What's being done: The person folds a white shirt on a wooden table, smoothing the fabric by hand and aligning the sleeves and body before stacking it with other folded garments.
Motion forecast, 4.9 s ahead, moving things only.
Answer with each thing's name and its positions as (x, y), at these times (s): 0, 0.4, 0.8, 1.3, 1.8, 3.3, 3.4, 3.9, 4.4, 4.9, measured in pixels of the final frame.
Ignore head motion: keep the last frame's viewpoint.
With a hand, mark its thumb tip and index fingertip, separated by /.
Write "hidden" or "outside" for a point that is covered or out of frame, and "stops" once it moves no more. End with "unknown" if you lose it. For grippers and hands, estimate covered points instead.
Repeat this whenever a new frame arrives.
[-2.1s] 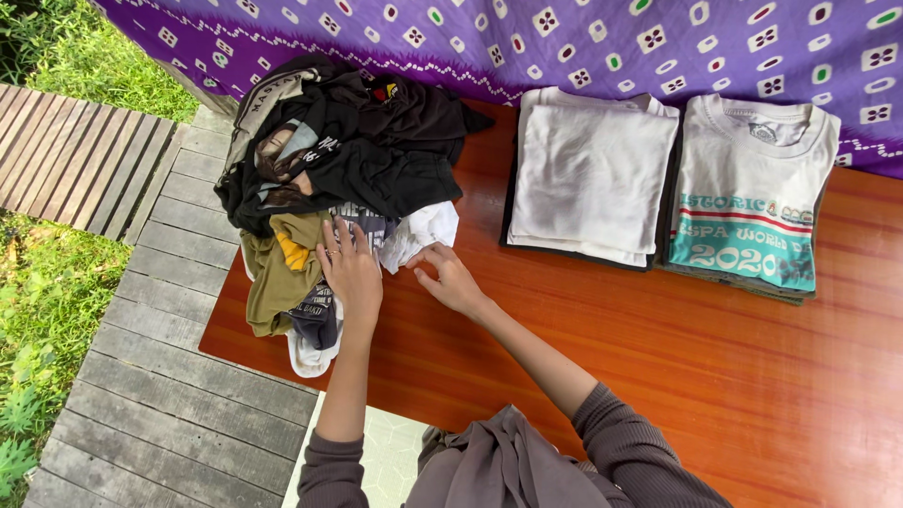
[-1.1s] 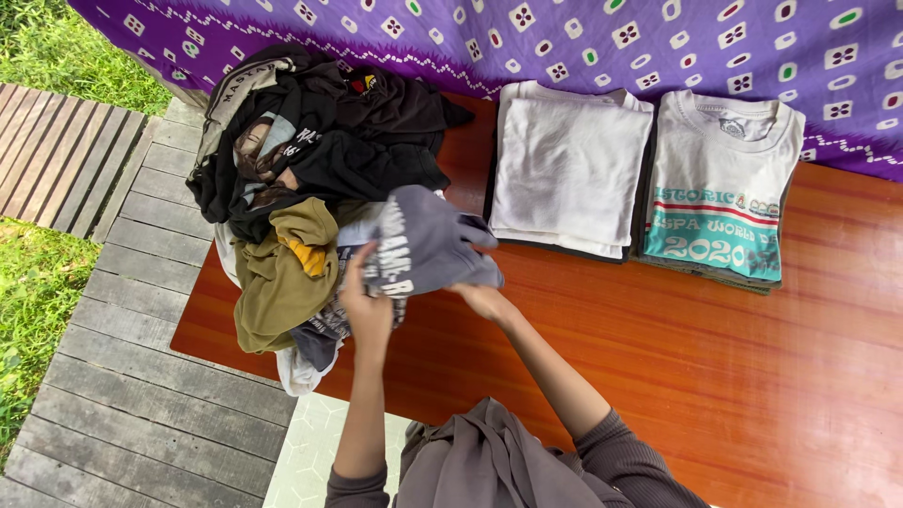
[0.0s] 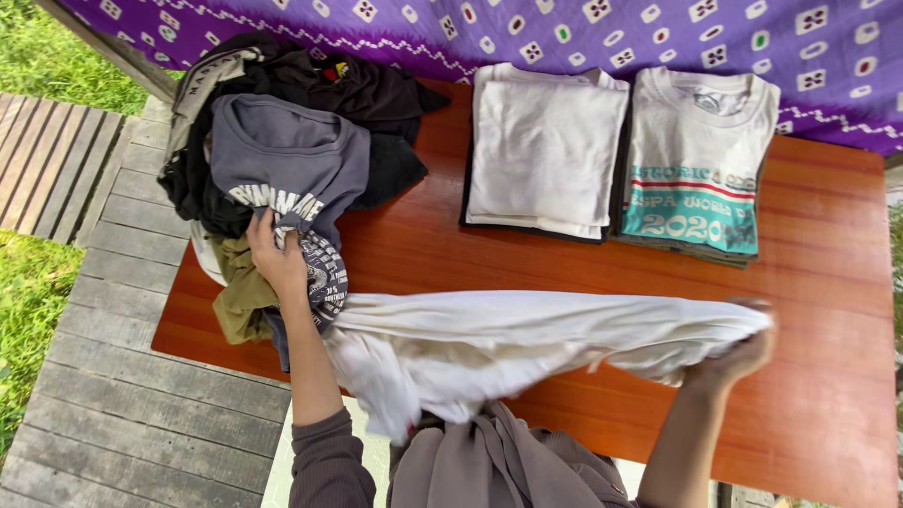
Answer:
white hooded shirt with red stripes: (487, 346) (522, 340) (521, 336) (551, 304) (626, 214) (576, 255) (570, 260) (548, 287) (545, 292) (544, 321)
gray-blue T-shirt with white lettering: (292, 198) (310, 195) stops
left hand: (292, 230)/(270, 209) (390, 222)/(342, 199) (570, 330)/(562, 317) (401, 162)/(415, 161) (295, 130)/(304, 122) (512, 325)/(515, 279) (455, 303)/(452, 282) (395, 251)/(393, 231) (489, 208)/(474, 200) (428, 241)/(427, 233)
right hand: (767, 318)/(752, 307) (697, 300)/(733, 271) (630, 359)/(642, 363) (746, 309)/(715, 291) (857, 136)/(899, 122) (631, 317)/(644, 284) (679, 331)/(690, 290) (742, 359)/(722, 353) (672, 285)/(666, 282) (720, 306)/(731, 292)

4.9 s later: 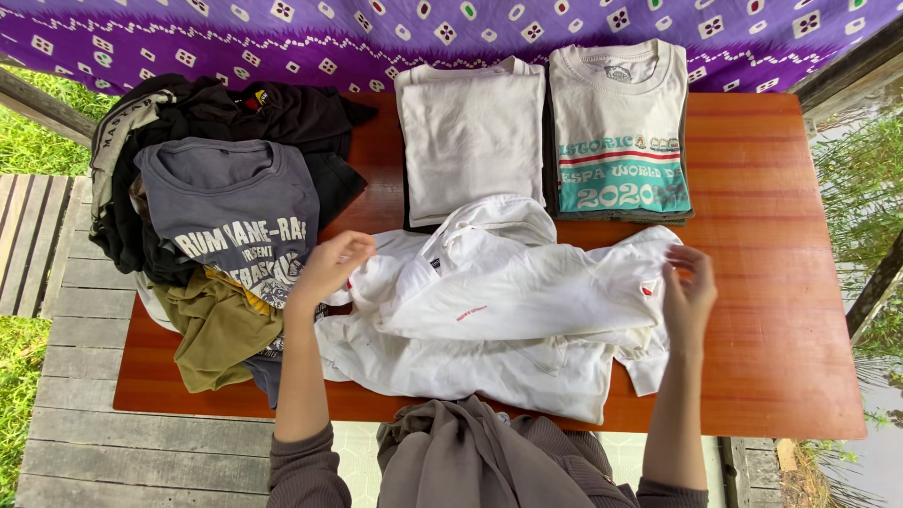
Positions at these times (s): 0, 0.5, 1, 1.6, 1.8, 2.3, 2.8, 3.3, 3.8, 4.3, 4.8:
white hooded shirt with red stripes: (501, 310) (492, 311) (488, 310) (481, 302) (451, 278) (372, 251) (397, 213) (505, 308) (503, 312) (526, 136) (511, 245)
left hand: (373, 253)/(374, 245) (410, 281)/(407, 255) (377, 196)/(374, 198) (496, 253)/(493, 225) (416, 210)/(423, 187) (219, 171)/(198, 124) (163, 156)/(128, 125) (360, 302)/(351, 299) (387, 286)/(378, 283) (281, 196)/(279, 159) (342, 317)/(345, 320)
right hand: (664, 266)/(672, 251) (558, 281)/(562, 262) (587, 329)/(590, 349) (541, 378)/(562, 309) (558, 320)/(579, 287) (524, 305)/(531, 252) (628, 219)/(622, 206) (631, 327)/(618, 298) (606, 313)/(619, 290) (794, 190)/(824, 179) (669, 320)/(678, 310)

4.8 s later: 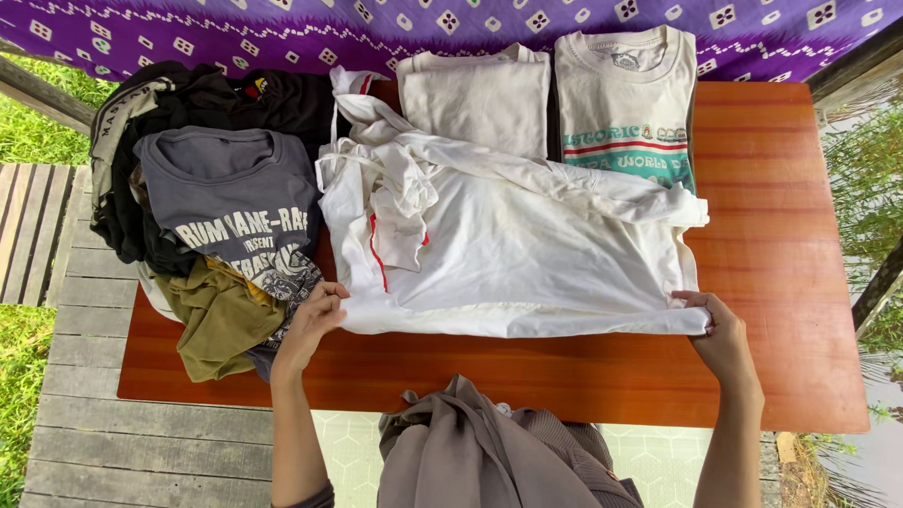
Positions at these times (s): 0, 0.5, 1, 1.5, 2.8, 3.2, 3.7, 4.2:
white hooded shirt with red stripes: (515, 240) (509, 247) (503, 251) (506, 254) (464, 247) (448, 218) (446, 218) (450, 228)
left hand: (344, 312)/(347, 315) (376, 272)/(365, 262) (251, 313)/(285, 313) (380, 236)/(373, 190) (392, 311)/(389, 289) (256, 165)/(192, 138) (372, 262)/(361, 251) (335, 291)/(323, 279)
right hand: (676, 317)/(685, 308) (647, 341)/(664, 316) (680, 347)/(680, 343) (641, 334)/(645, 333) (673, 340)/(677, 330) (722, 225)/(712, 210) (671, 288)/(663, 287) (696, 288)/(698, 288)

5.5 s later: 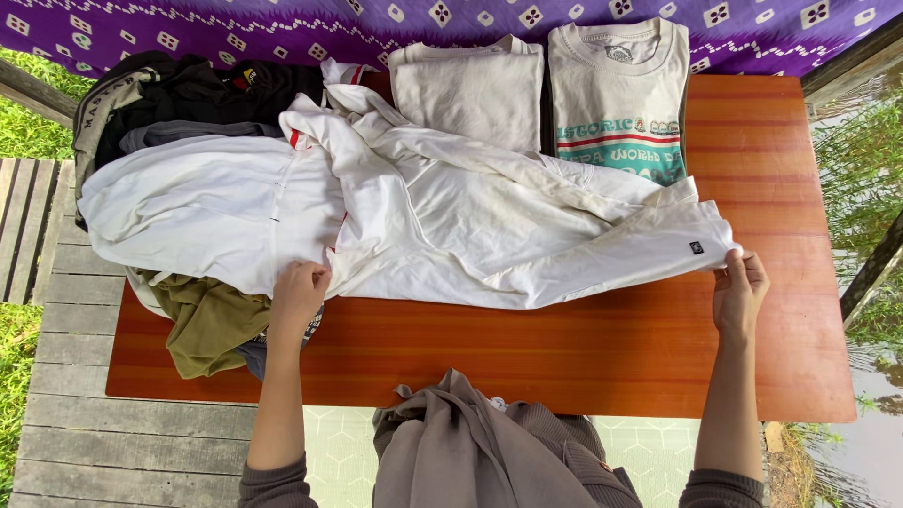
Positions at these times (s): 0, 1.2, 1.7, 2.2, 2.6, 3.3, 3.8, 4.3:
white hooded shirt with red stripes: (444, 226) (441, 250) stops
left hand: (330, 269)/(318, 265) (352, 251)/(331, 229) (361, 250)/(332, 216) (462, 290)/(440, 256) (464, 293)/(443, 261) stops
right hand: (737, 252)/(727, 254) (662, 289)/(663, 263) (680, 271)/(690, 262) (651, 267)/(667, 247) (755, 199)/(775, 178) (709, 281)/(723, 271) (696, 282)/(742, 263) (625, 284)/(662, 260)

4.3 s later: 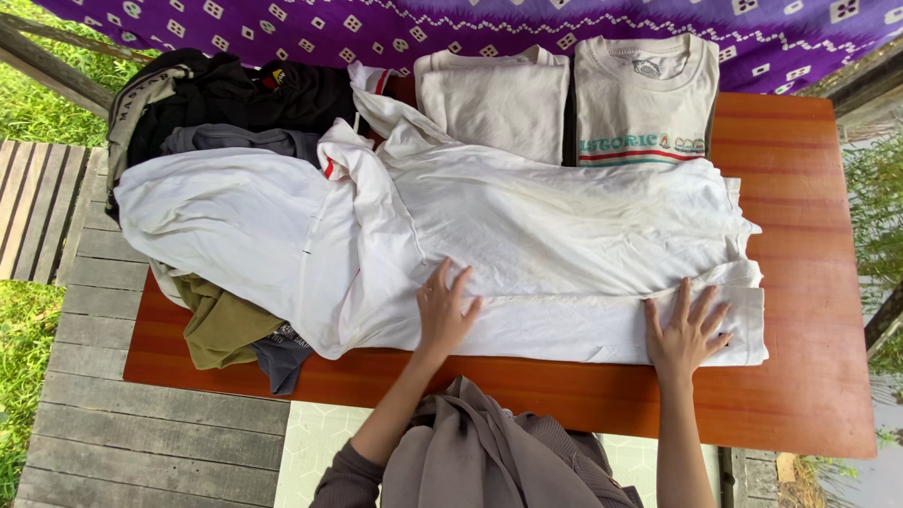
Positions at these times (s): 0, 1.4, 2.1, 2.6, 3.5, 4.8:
left hand: (480, 297)/(467, 268) (431, 258)/(452, 242) (388, 256)/(410, 264) (387, 273)/(399, 275) (377, 290)/(392, 300) (351, 308)/(345, 294)
right hand: (647, 302)/(686, 280) (532, 300)/(538, 278) (556, 294)/(556, 283) (604, 286)/(608, 279) (515, 257)/(514, 244) (723, 331)/(738, 312)

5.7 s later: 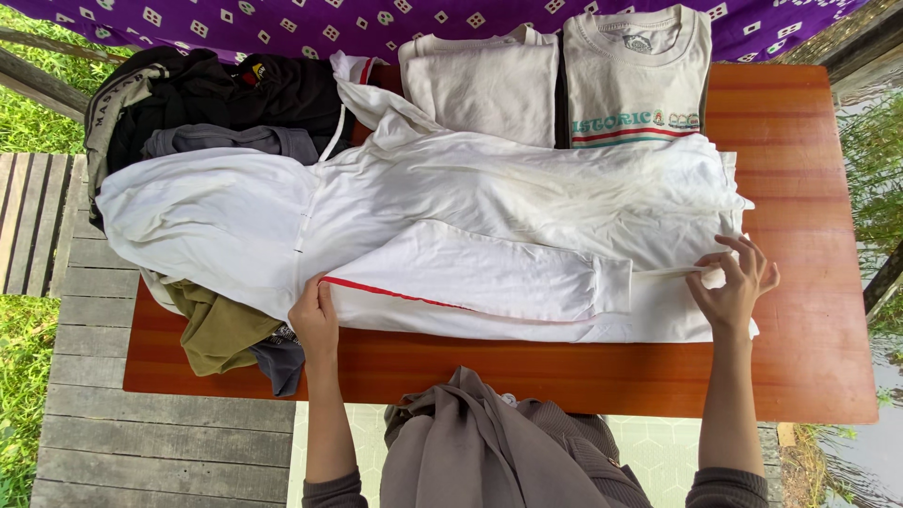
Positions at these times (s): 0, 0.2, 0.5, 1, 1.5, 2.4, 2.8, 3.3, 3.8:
left hand: (324, 281)/(325, 272) (319, 270)/(320, 265) (335, 281)/(323, 263) (343, 299)/(368, 309) (338, 310)/(333, 301) (424, 239)/(413, 245) (409, 240)/(412, 237) (443, 309)/(439, 293) (446, 263)/(440, 238)
right hand: (690, 275)/(701, 270) (697, 264)/(706, 259) (657, 264)/(664, 254) (605, 252)/(618, 248) (677, 236)/(686, 235) (648, 267)/(665, 253) (650, 268)/(671, 252) (637, 268)/(658, 252) (633, 260)/(669, 239)

